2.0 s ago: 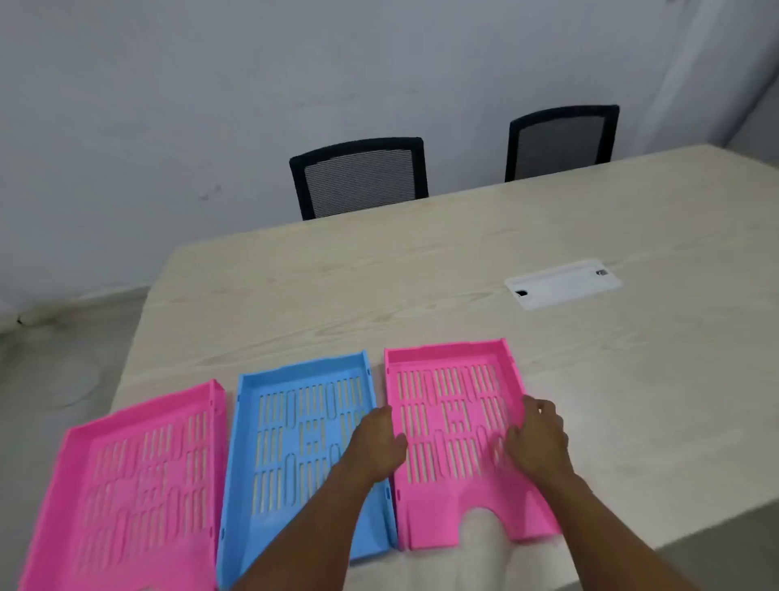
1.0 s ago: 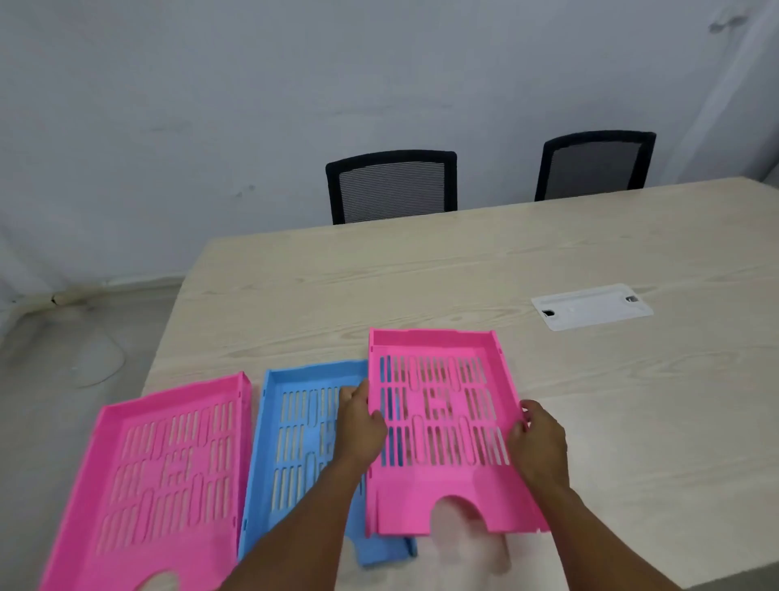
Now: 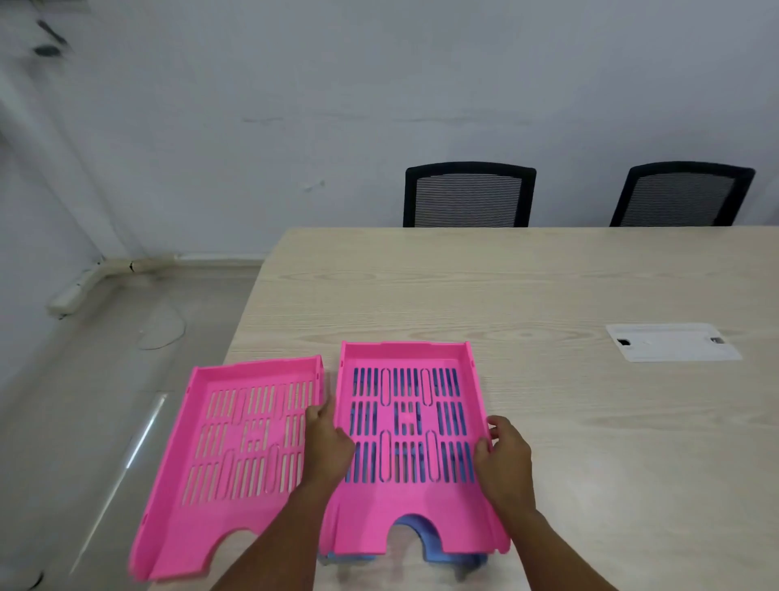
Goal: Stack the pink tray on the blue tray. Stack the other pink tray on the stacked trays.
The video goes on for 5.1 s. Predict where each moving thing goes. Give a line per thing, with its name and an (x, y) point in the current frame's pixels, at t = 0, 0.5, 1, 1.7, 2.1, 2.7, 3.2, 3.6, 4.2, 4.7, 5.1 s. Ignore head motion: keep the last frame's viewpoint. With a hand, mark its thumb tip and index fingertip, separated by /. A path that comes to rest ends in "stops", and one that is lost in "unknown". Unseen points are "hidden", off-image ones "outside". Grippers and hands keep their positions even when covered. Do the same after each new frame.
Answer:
pink plastic tray: (408, 436) (400, 438) (421, 435) (420, 436) (417, 436) (420, 436) (423, 435) (421, 434) (431, 434) stops
left hand: (335, 434)/(327, 382) (323, 434)/(324, 391) (348, 429)/(343, 389) (345, 429)/(343, 391) (345, 427)/(341, 391) (363, 432)/(350, 396) (365, 425)/(351, 408) (360, 421)/(346, 402) (241, 444)/(234, 424) (176, 487)/(156, 472) (161, 494)/(155, 488)
right hand: (487, 441)/(480, 427) (477, 441)/(473, 427) (504, 438)/(496, 424) (501, 441)/(494, 426) (498, 443)/(492, 426) (499, 443)/(498, 423) (497, 427)/(488, 422) (488, 422)/(490, 401) (343, 413)/(349, 389) (294, 465)/(317, 432) (310, 462)/(305, 454)

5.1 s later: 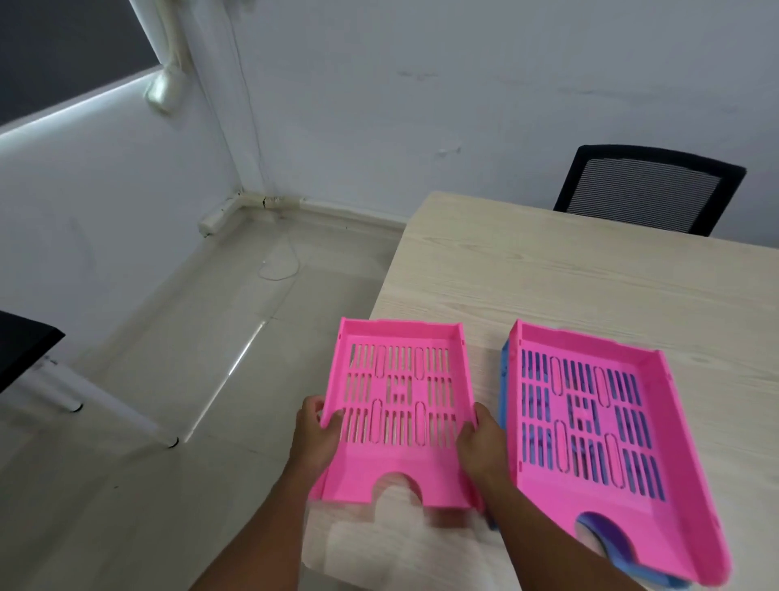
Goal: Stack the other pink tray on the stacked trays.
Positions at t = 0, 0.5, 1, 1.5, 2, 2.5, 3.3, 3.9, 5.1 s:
pink plastic tray: (398, 406) (427, 364) (576, 380) (619, 421) (619, 417) (619, 421) (623, 420) (618, 422) (611, 420)
left hand: (337, 414)/(331, 407) (351, 380)/(358, 358) (502, 378)/(512, 355) (546, 417)/(558, 398) (551, 416)/(560, 397) (551, 420)/(557, 400) (552, 419)/(568, 401) (547, 419)/(546, 398) (563, 390)/(547, 397)
right hand: (470, 427)/(463, 418) (508, 383)/(503, 361) (683, 414)/(678, 391) (739, 458)/(720, 429) (736, 454)/(721, 426) (737, 463)/(724, 435) (735, 456)/(724, 431) (731, 457)/(721, 439) (719, 424)/(672, 431)

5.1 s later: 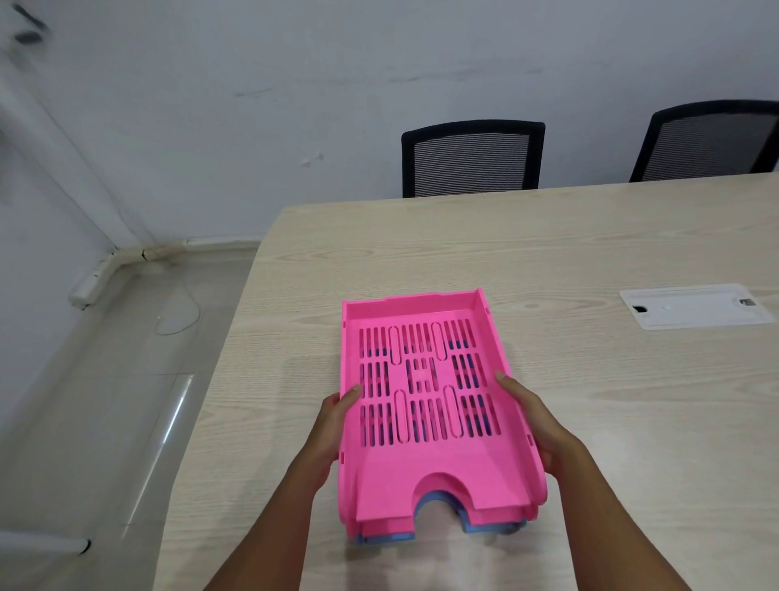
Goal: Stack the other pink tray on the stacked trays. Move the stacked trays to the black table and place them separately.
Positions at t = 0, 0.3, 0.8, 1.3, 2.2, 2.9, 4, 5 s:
pink plastic tray: (426, 416) (427, 417) (331, 447) outside outside outside outside outside
blue plastic tray: (426, 434) (427, 435) (339, 462) outside outside outside outside outside
pink plastic tray: (424, 396) (423, 397) (326, 428) outside outside outside outside outside
left hand: (362, 386)/(367, 392) (368, 399)/(367, 397) (250, 463)/(266, 457) outside outside outside outside outside
right hand: (494, 374)/(472, 390) (492, 380)/(475, 390) (383, 386)/(372, 404) (41, 516)/(54, 533) outside outside outside outside

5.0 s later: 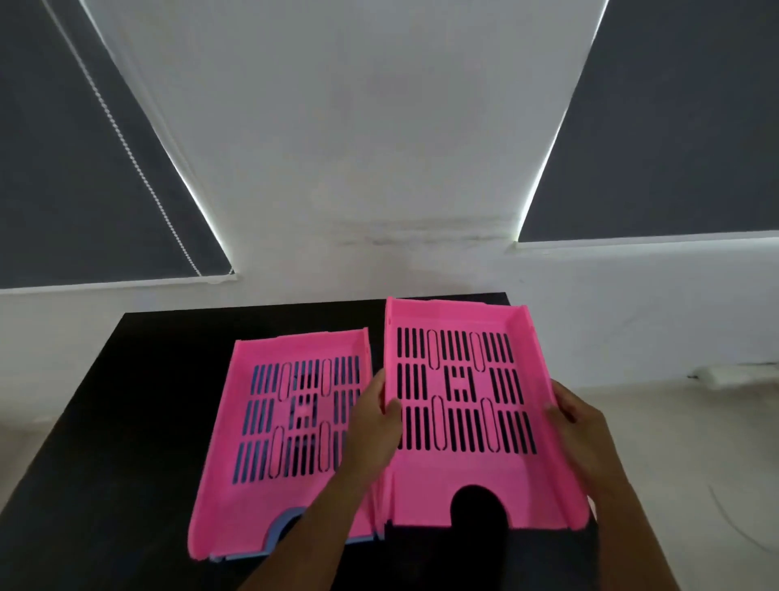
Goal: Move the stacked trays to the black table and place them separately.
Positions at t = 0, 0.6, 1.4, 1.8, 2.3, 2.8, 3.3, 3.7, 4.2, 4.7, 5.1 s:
pink plastic tray: (302, 429) (302, 429) (302, 429) (301, 430) (252, 401) (136, 448) (151, 462) (152, 461) (152, 461) (179, 448) (185, 445)
pink plastic tray: (463, 403) (471, 435) (463, 430) (463, 430) (463, 430) (463, 430) (463, 430) (463, 430) (463, 430) (460, 430) (457, 427)
left hand: (395, 400)/(392, 365) (411, 431)/(412, 410) (334, 378)/(339, 362) (225, 428)/(202, 399) (166, 416)/(176, 405) (25, 482)/(42, 470) (50, 485)/(65, 474) (146, 452)/(132, 428) (232, 455)/(206, 425) (242, 457)/(227, 423) (247, 456)/(231, 422)
right hand: (544, 401)/(534, 376) (549, 430)/(533, 418) (463, 379)/(462, 373) (362, 420)/(361, 402) (312, 407)/(303, 388) (185, 447)/(172, 427) (192, 457)/(185, 432) (270, 411)/(279, 402) (347, 442)/(372, 425) (377, 445)/(402, 416) (382, 445)/(391, 429)

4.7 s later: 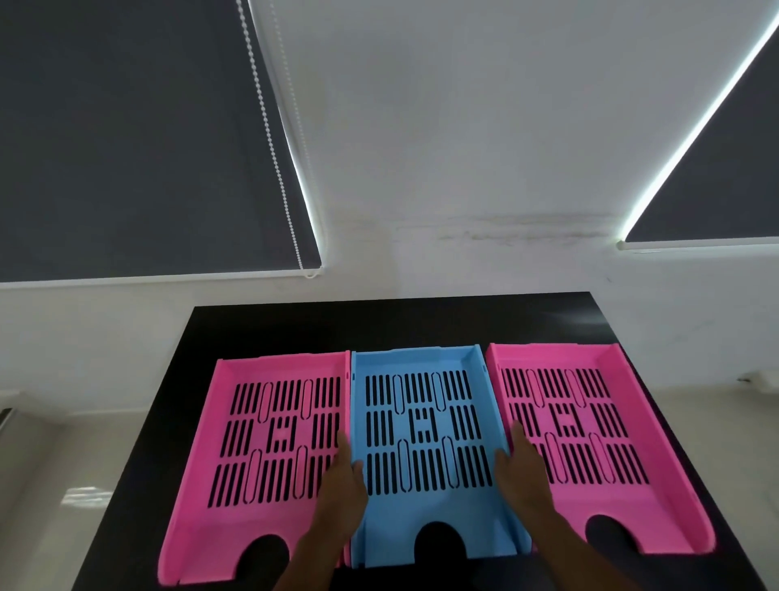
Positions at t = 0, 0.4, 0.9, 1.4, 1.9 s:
pink plastic tray: (279, 451) (284, 448) (289, 436) (295, 411) (296, 411)
blue plastic tray: (425, 444) (427, 441) (428, 426) (428, 404) (430, 405)
pink plastic tray: (572, 436) (567, 432) (563, 414) (559, 398) (561, 399)
left hand: (359, 463)/(336, 427) (362, 462)/(339, 426) (369, 454)/(343, 411) (368, 421)/(348, 390) (375, 447)/(353, 416)
right hand: (496, 452)/(516, 421) (501, 452)/(504, 434) (500, 432)/(507, 405) (497, 412)/(505, 386) (504, 441)/(502, 431)

